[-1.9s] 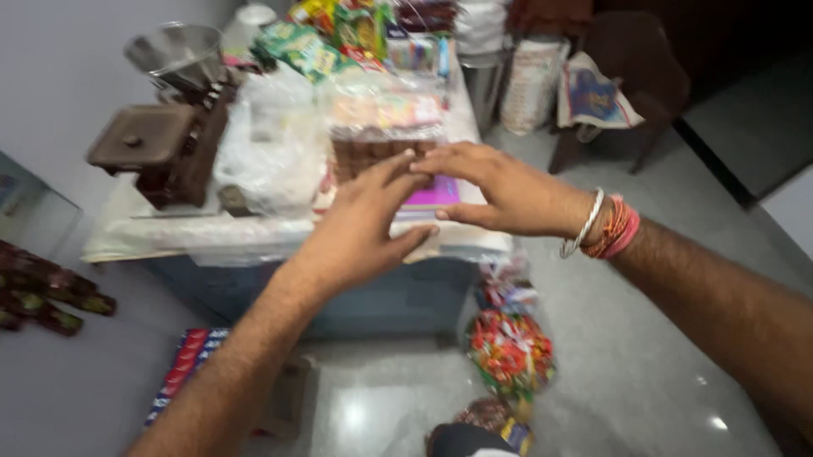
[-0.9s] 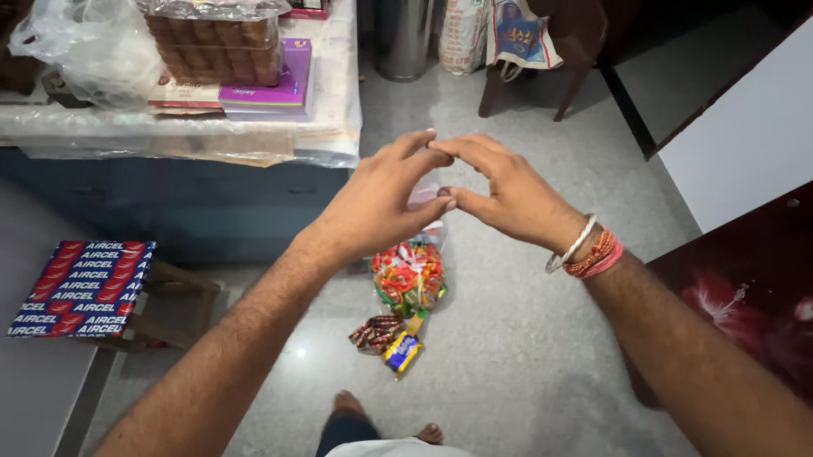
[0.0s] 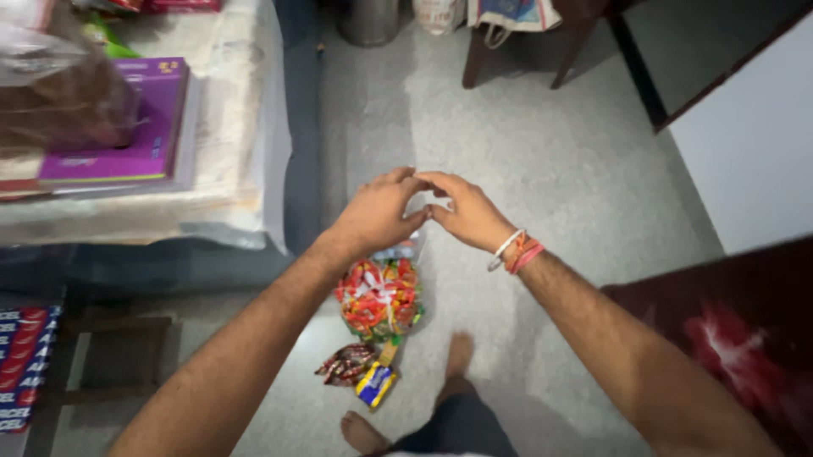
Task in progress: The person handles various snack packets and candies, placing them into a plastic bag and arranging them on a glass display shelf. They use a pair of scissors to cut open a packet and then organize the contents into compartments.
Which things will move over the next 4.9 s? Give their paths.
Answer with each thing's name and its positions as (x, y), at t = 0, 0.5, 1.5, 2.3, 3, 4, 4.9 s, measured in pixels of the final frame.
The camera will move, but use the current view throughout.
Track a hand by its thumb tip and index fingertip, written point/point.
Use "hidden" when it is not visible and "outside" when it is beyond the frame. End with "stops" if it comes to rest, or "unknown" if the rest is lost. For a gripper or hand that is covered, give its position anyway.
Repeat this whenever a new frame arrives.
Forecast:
Signature pouch with red end: hidden (409, 254) (401, 198) outside outside outside outside
small purple and white pack: hidden hidden (387, 215) outside outside hidden hidden
left hand: (426, 215)/(426, 183) (404, 265)/(398, 245) (398, 215)/(389, 211) outside outside outside outside
right hand: (429, 214)/(420, 177) (416, 254)/(411, 240) (409, 176)/(406, 177) outside/(107, 451) outside outside outside

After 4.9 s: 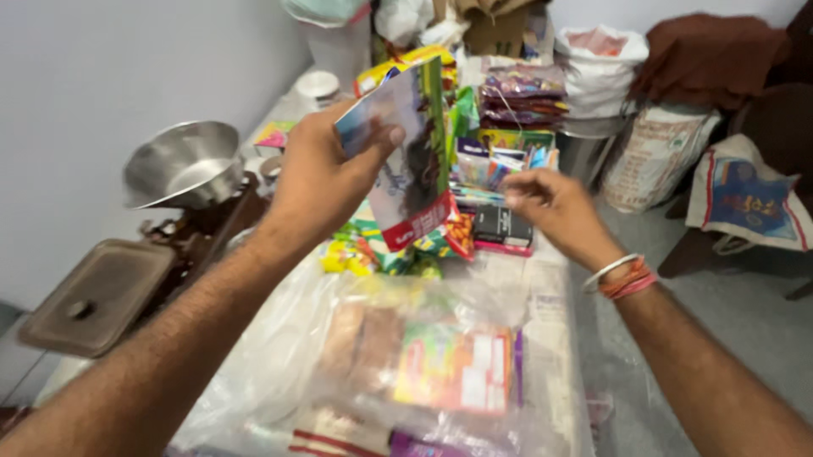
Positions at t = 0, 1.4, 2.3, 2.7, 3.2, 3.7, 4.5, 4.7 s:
Signature pouch with red end: (404, 155) (409, 135) (403, 130) (457, 97) outside hidden outside outside
left hand: (398, 132)/(384, 136) (390, 112)/(387, 142) (379, 105)/(381, 134) (428, 45)/(431, 58) unknown
right hand: (512, 200)/(508, 184) (531, 205)/(534, 200) (552, 180)/(551, 175) (599, 149)/(586, 137) outside unknown

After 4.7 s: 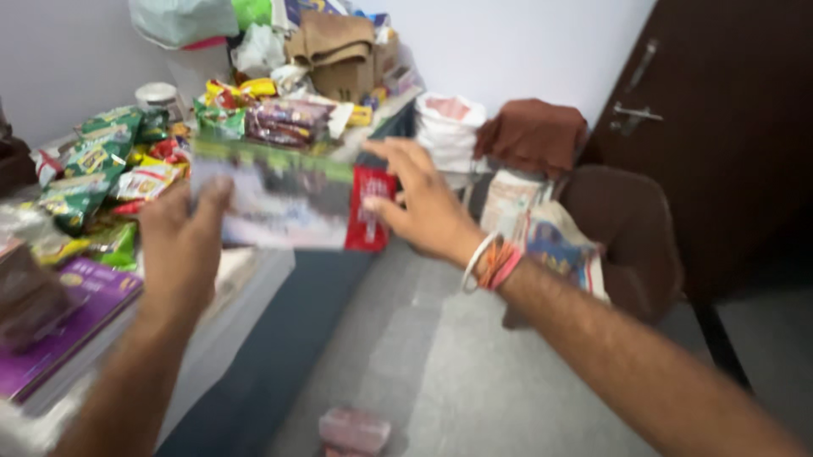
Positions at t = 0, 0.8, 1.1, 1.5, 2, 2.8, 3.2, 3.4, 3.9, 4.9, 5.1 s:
Signature pouch with red end: (292, 197) (360, 134) (334, 128) (311, 143) (322, 147) (307, 173) (291, 174) (282, 170) (273, 182) (286, 166) (290, 167)
brass-handled scissors: hidden hidden hidden hidden (308, 148) (349, 137) (358, 133) (364, 141) (359, 145) stops
left hand: (222, 189)/(232, 205) (332, 131)/(339, 140) (315, 131)/(320, 139) (296, 145)/(303, 149) (315, 148)/(318, 153) (299, 170)/(303, 178) (280, 173)/(281, 177) (273, 169)/(273, 174) (270, 181)/(269, 187) (286, 165)/(285, 173) (288, 161)/(284, 172)
right hand: (376, 208)/(372, 152) (380, 107)/(375, 99) (351, 116)/(346, 115) (326, 138)/(319, 134) (309, 152)/(309, 144) (362, 141)/(356, 148) (369, 128)/(372, 147) (376, 135)/(379, 155) stops

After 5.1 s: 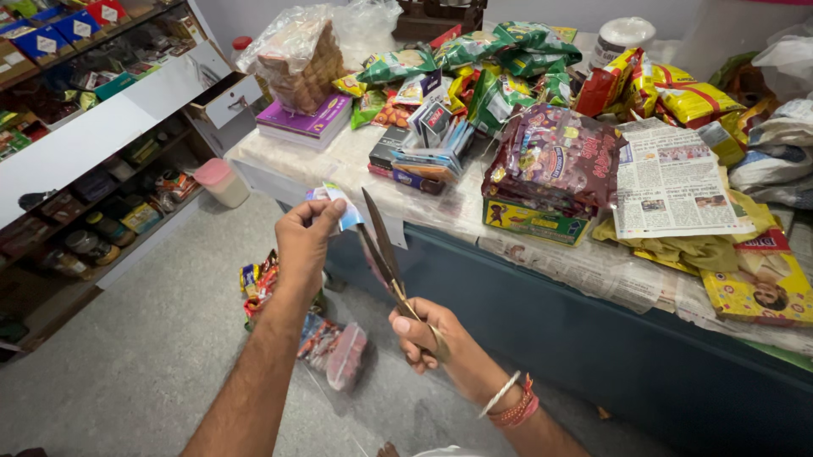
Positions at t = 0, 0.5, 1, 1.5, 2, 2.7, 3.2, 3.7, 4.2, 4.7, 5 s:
Signature pouch with red end: (348, 211) (392, 234) (394, 228) (389, 224) (389, 222) (403, 223) (407, 226) (406, 234) (437, 282) (402, 303) (386, 293)
small purple and white pack: hidden hidden hidden hidden (385, 243) hidden hidden (400, 243) (425, 293) (392, 313) (373, 306)
brass-handled scissors: (396, 287) (395, 268) (400, 271) (400, 271) (407, 272) (409, 276) (418, 290) (573, 307) (595, 257) (602, 222) (603, 233)
left hand: (340, 203)/(340, 207) (365, 218)/(368, 225) (368, 223)/(372, 225) (368, 225)/(369, 229) (376, 228)/(381, 228) (377, 229)/(397, 222) (375, 230)/(397, 220) (379, 235)/(395, 219) (402, 285)/(419, 269) (367, 307)/(386, 292) (348, 297)/(368, 281)
right hand: (398, 319)/(396, 328) (388, 299)/(387, 310) (389, 303)/(391, 310) (387, 310)/(393, 306) (391, 309)/(398, 303) (393, 317)/(399, 307) (408, 329)/(411, 320) (552, 342)/(570, 333) (574, 275)/(605, 261) (595, 233)/(597, 233) (586, 259)/(588, 247)

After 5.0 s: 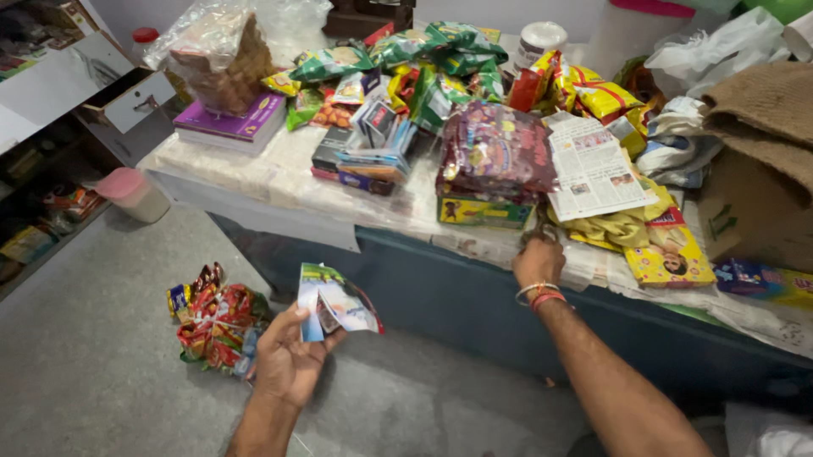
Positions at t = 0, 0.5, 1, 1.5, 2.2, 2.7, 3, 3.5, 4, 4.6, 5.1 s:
Signature pouch with red end: (339, 302) (222, 305) (20, 318) outside outside outside outside outside outside outside outside
small purple and white pack: (327, 317) (216, 322) outside outside outside outside outside outside outside outside outside
left hand: (298, 310)/(319, 290) (185, 317)/(212, 293) (9, 323)/(19, 319) outside outside outside outside outside outside outside outside
right hand: (526, 251)/(526, 239) (387, 268)/(385, 262) (24, 341)/outside outside outside outside outside outside outside outside outside

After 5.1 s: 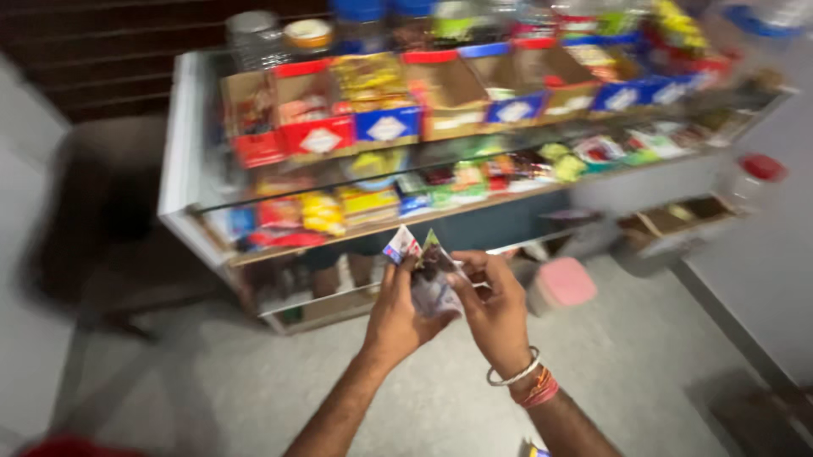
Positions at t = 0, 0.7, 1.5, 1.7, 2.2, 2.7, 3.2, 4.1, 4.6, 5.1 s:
Signature pouch with red end: (434, 277) (623, 199) (740, 125) (782, 115) (792, 104) (757, 80) (761, 56) (773, 46) (770, 50) (744, 45)
small purple and white pack: (401, 246) (590, 170) (707, 109) (726, 106) (719, 66) (714, 32) (716, 18) (731, 23) (715, 25) hidden
left hand: (459, 315)/(415, 248) (607, 234)/(610, 177) (724, 157)/(732, 110) (745, 157)/(740, 110) (744, 81)/(745, 93) (727, 43)/(723, 53) (726, 28)/(722, 36) (748, 28)/(742, 39) (722, 29)/(722, 38) (710, 24)/(706, 33)
right hand: (451, 277)/(457, 261) (650, 198)/(658, 191) (774, 123)/(783, 122) outside outside (787, 107)/(779, 107) (803, 78)/(796, 78) outside outside outside

